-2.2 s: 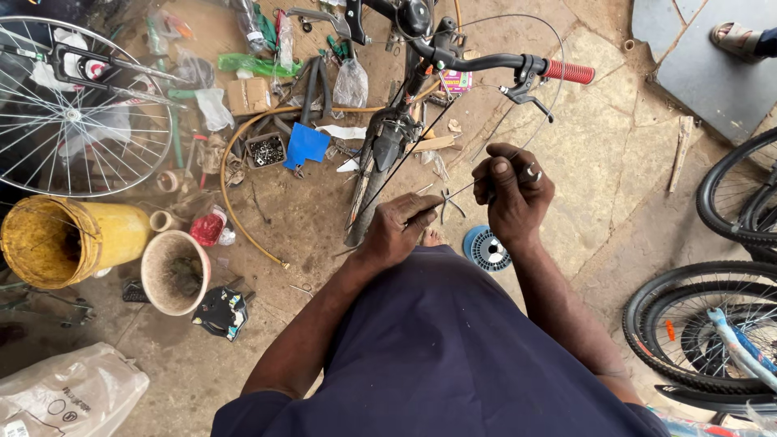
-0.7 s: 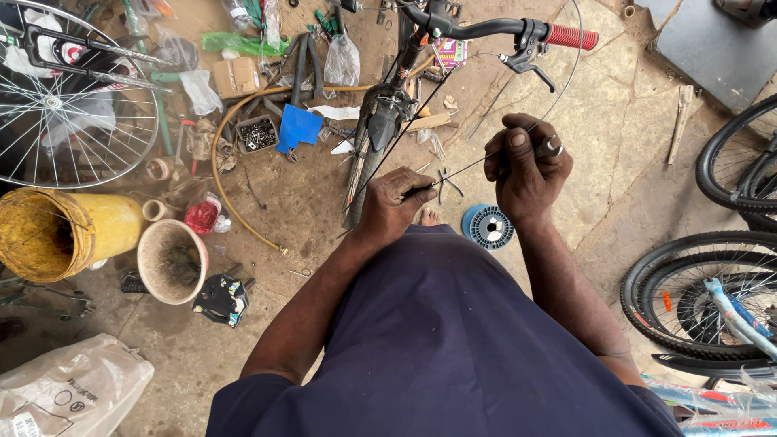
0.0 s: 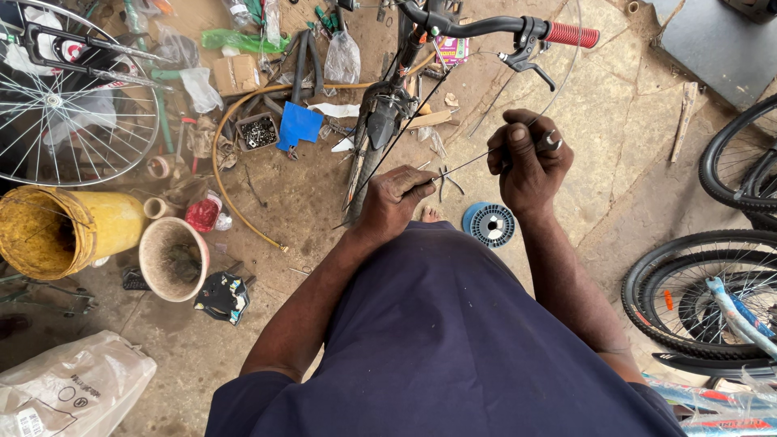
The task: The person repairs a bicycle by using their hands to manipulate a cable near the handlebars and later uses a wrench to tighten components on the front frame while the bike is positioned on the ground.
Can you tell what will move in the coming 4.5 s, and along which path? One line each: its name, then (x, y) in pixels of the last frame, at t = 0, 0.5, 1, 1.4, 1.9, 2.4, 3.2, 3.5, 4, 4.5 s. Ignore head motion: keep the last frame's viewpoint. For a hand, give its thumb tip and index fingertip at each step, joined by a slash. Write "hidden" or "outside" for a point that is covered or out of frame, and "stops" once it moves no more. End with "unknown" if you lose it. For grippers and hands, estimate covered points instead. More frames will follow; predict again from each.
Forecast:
brake cable with black housing: (439, 177) (443, 181) (441, 170) (439, 126) (455, 134) (472, 118) (462, 103) (479, 97) (489, 130) (481, 125)
small metal wrench: (551, 141) (507, 155) (456, 152) (448, 110) (488, 175) (531, 202) (502, 185) (469, 155) (464, 106) hidden
left hand: (434, 188)/(434, 176) (442, 190)/(435, 182) (445, 175)/(439, 168) (446, 140)/(438, 141) (424, 78)/(427, 85) (370, 4)/(374, 9) (362, 45)/(381, 45) (408, 105)/(402, 113) (410, 108)/(423, 115) (412, 110)/(421, 115)
right hand: (521, 127)/(507, 117) (477, 144)/(468, 145) (454, 137)/(450, 134) (438, 108)/(440, 112) (478, 177)/(475, 173) (520, 201)/(520, 196) (493, 184)/(493, 180) (459, 154)/(457, 152) (455, 99)/(454, 95) (442, 102)/(441, 97)

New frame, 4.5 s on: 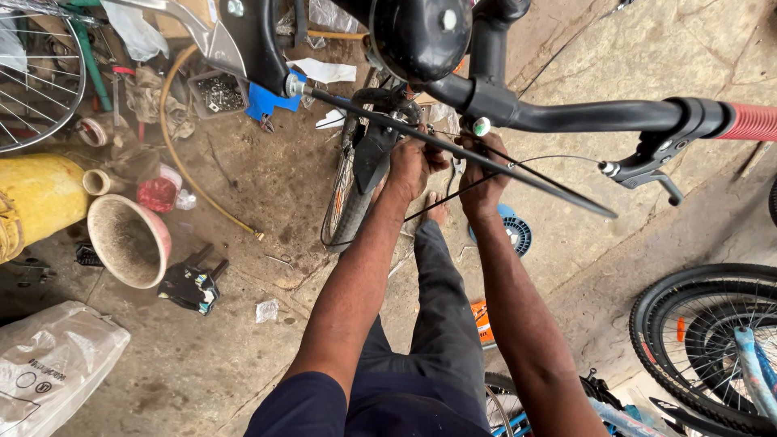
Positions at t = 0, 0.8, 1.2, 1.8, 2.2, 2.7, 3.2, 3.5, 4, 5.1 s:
black bicycle with red grips: (410, 87) (410, 87) (410, 87) (410, 87) (410, 87) (395, 100) (401, 100) (409, 99) (390, 79) (396, 77)
brake cable with black housing: (522, 178) (489, 135) (494, 124) (463, 122) (479, 119) (449, 101) (400, 94) (358, 109) (315, 163) (308, 214)
left hand: (421, 127)/(434, 136) (412, 153)/(416, 158) (415, 153)/(418, 155) (367, 205)/(367, 204) (426, 299)/(420, 290) (341, 208)/(335, 197) (378, 147)/(372, 143) (382, 143)/(378, 138) (381, 154)/(369, 134) (379, 154)/(370, 142)
right hand: (467, 141)/(467, 133) (449, 138)/(451, 129) (444, 128)/(444, 125) (417, 151)/(416, 146) (406, 138)/(416, 138) (404, 145)/(405, 139) (411, 149)/(398, 140) (412, 153)/(401, 142) (394, 157)/(395, 154) (397, 146)/(401, 139)

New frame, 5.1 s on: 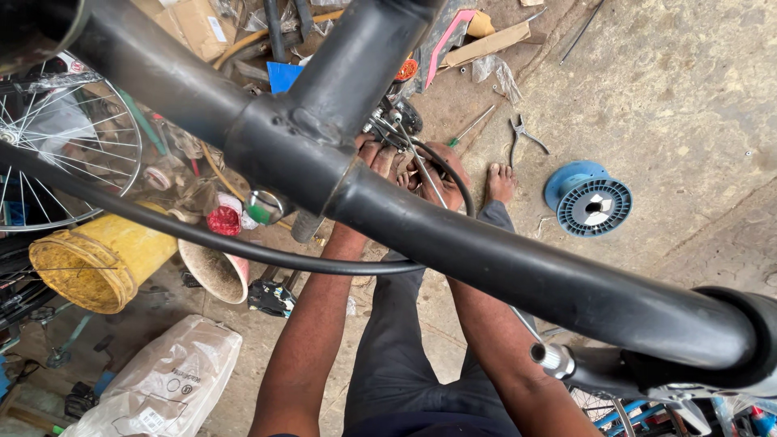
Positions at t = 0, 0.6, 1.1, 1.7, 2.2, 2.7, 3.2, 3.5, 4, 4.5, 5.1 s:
brake cable with black housing: (328, 266) (349, 260) (375, 227) (366, 222) (301, 251) (318, 268) (337, 264) (336, 270) (352, 222) (374, 187) (409, 144)
left hand: (402, 167)/(388, 155) (400, 167)/(390, 160) (394, 162)/(388, 160) (397, 168)/(387, 157) (396, 166)/(387, 156) (392, 164)/(386, 153) (396, 168)/(386, 151) (397, 165)/(387, 150) (409, 162)/(393, 143) (376, 166)/(344, 139) (390, 153)/(346, 113)
right hand: (420, 158)/(423, 148) (412, 157)/(415, 147) (406, 164)/(414, 146) (415, 159)/(425, 156) (425, 159)/(428, 154) (423, 158)/(425, 154) (421, 155)/(423, 151) (418, 156)/(420, 151) (408, 152)/(416, 148) (418, 182)/(423, 169) (394, 164)/(404, 154)

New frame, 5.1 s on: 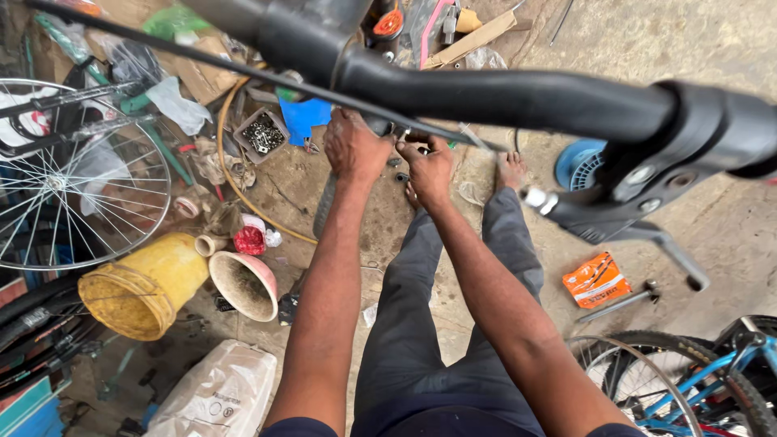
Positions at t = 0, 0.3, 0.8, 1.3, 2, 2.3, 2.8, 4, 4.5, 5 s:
black bicycle with red grips: (370, 85) (381, 85) (381, 79) (381, 77) (388, 73) (387, 74) (380, 73) hidden (406, 67) (402, 71)
brake cable with black housing: (413, 124) (431, 115) (454, 106) (459, 105) (401, 126) (425, 133) (416, 122) (493, 82) (518, 89) (513, 96)
left hand: (396, 134)/(351, 103) (398, 130)/(349, 103) (385, 132)/(349, 103) (385, 133)/(349, 102) (379, 134)/(349, 103) (381, 135)/(350, 105) (387, 129)/(349, 101) unknown
right hand: (401, 144)/(409, 135) (405, 132)/(411, 128) (412, 133)/(420, 131) (411, 126)/(417, 130) (421, 127)/(425, 122) (428, 135)/(435, 122) (409, 129)/(418, 129) (418, 127)/(419, 128) (427, 130)/(427, 131) (425, 127)/(427, 128)

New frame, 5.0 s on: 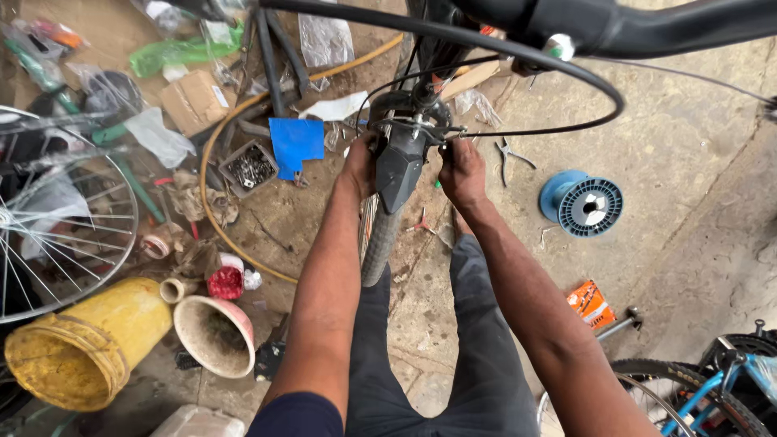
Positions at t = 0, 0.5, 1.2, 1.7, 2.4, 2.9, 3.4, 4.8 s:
brake cable with black housing: (601, 85) (579, 92) (571, 81) stops
small metal wrench: hidden hidden (436, 181) (434, 184) (459, 197) (454, 172) (451, 144) (440, 161)
left hand: (376, 130)/(399, 138) (383, 139)/(399, 141) (396, 146)/(399, 142) (397, 154)/(396, 147) (393, 146)/(394, 140) (395, 148)/(393, 141) (392, 143)/(393, 137) (398, 148)/(397, 141)
right hand: (445, 149)/(449, 149) (450, 154)/(450, 150) (453, 142)/(448, 150) (452, 151)/(437, 157) (471, 165)/(460, 169) (459, 177)/(456, 172) (469, 154)/(465, 153) (429, 167)/(423, 177)

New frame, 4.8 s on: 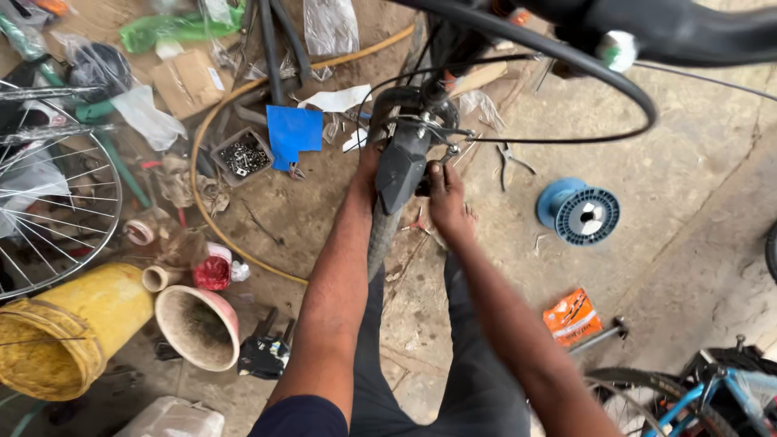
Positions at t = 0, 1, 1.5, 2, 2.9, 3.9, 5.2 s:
black bicycle with red grips: (425, 95) (422, 81) (427, 91) (423, 81) (475, 81) hidden hidden
small metal wrench: (444, 158) (461, 163) (464, 146) (457, 144) (496, 280) (472, 153) (468, 157)
left hand: (399, 141)/(398, 135) (382, 127)/(388, 124) (393, 141)/(396, 135) (386, 131)/(394, 133) outside unknown
right hand: (432, 164)/(426, 174) (467, 172)/(467, 165) (483, 159)/(486, 153) (458, 151)/(457, 148) (500, 289)/(498, 291) (489, 168)/(483, 159) (473, 164)/(478, 161)

